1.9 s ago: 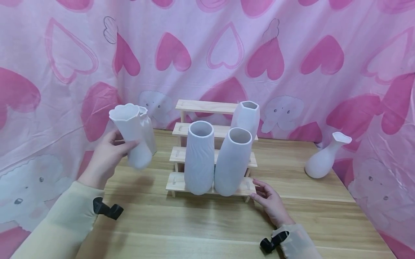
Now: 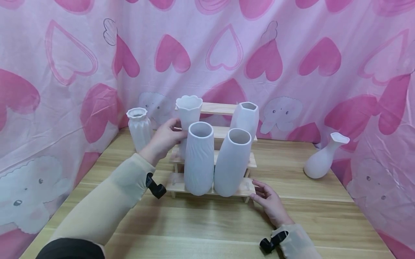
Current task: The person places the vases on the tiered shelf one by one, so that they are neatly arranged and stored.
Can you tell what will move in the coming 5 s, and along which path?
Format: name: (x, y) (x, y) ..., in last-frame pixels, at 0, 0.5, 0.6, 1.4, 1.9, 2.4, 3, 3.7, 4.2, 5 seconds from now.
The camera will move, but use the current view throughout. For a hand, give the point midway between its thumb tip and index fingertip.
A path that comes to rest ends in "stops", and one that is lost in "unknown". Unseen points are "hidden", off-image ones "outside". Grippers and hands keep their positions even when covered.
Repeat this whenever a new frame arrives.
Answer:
left hand: (190, 127) (191, 127) (192, 127) (194, 128) (193, 128) (191, 128) (169, 128) (130, 126) (129, 127) (136, 126)

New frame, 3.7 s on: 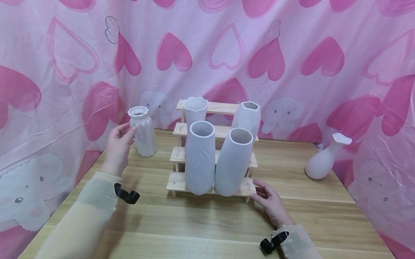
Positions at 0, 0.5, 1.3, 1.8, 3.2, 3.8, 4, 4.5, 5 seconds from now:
white ribbed vase with ruffled collar: (143, 132) (143, 132) (143, 131) (144, 130) (147, 122) (149, 108) (150, 102) (165, 96) (174, 97)
left hand: (131, 125) (130, 126) (138, 124) (138, 125) (141, 112) (145, 97) (146, 92) (162, 84) (172, 86)

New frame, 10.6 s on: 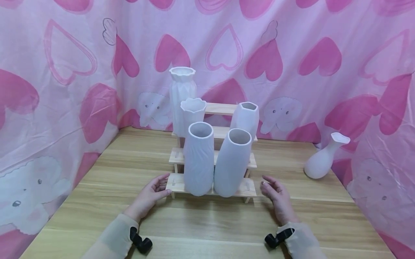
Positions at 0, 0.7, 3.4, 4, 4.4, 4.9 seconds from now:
white bulbous vase with narrow neck: (324, 158) (324, 158) hidden (316, 150) (309, 140) (297, 125)
right hand: (266, 181) (307, 161) unknown

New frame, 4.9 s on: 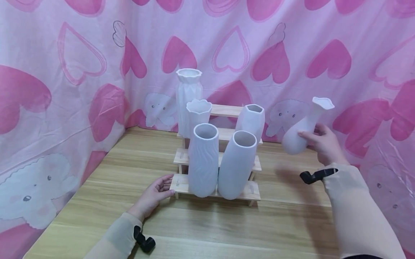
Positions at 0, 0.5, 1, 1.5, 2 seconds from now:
white bulbous vase with narrow neck: (304, 129) (285, 119) (273, 115) (265, 111) (262, 107)
right hand: (305, 127) (286, 116) (273, 111) (263, 109) (259, 108)

